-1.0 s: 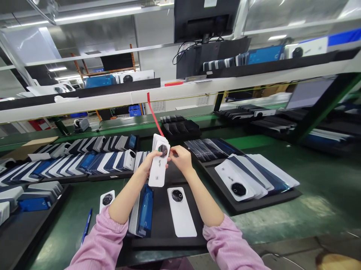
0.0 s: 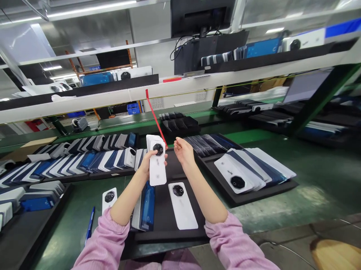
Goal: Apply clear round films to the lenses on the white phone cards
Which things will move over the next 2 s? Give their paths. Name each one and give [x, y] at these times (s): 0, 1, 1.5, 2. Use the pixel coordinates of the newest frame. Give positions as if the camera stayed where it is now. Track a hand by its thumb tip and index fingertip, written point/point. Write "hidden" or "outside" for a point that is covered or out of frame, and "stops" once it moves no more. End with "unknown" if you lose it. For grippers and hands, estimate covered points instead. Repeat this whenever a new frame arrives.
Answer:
stack of white phone cards: [157, 160] [155, 187] [152, 187] [145, 182]
clear round lens film: [175, 140] [155, 168] [149, 167] [147, 162]
left hand: [157, 151]/[164, 146] [151, 162]/[166, 173] [148, 163]/[165, 172] [142, 160]/[157, 170]
right hand: [178, 136]/[175, 138] [159, 173]/[153, 174] [152, 172]/[146, 173] [150, 172]/[144, 170]

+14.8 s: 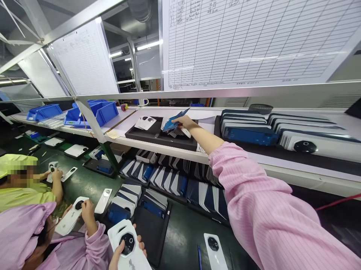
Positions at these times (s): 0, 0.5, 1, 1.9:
bunch of blue phone cards: [174, 121] [185, 117] [190, 120] [183, 121]
left hand: [115, 206]/[114, 202] [109, 195]/[109, 188] unknown
right hand: [174, 115]/[174, 117] [185, 117]/[185, 117] [187, 123]/[186, 122] [181, 131]/[179, 128]

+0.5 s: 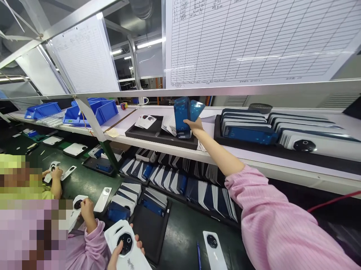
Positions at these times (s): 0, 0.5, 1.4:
right hand: [185, 115]/[185, 115] [188, 121]/[187, 120] [182, 130]/[179, 127]

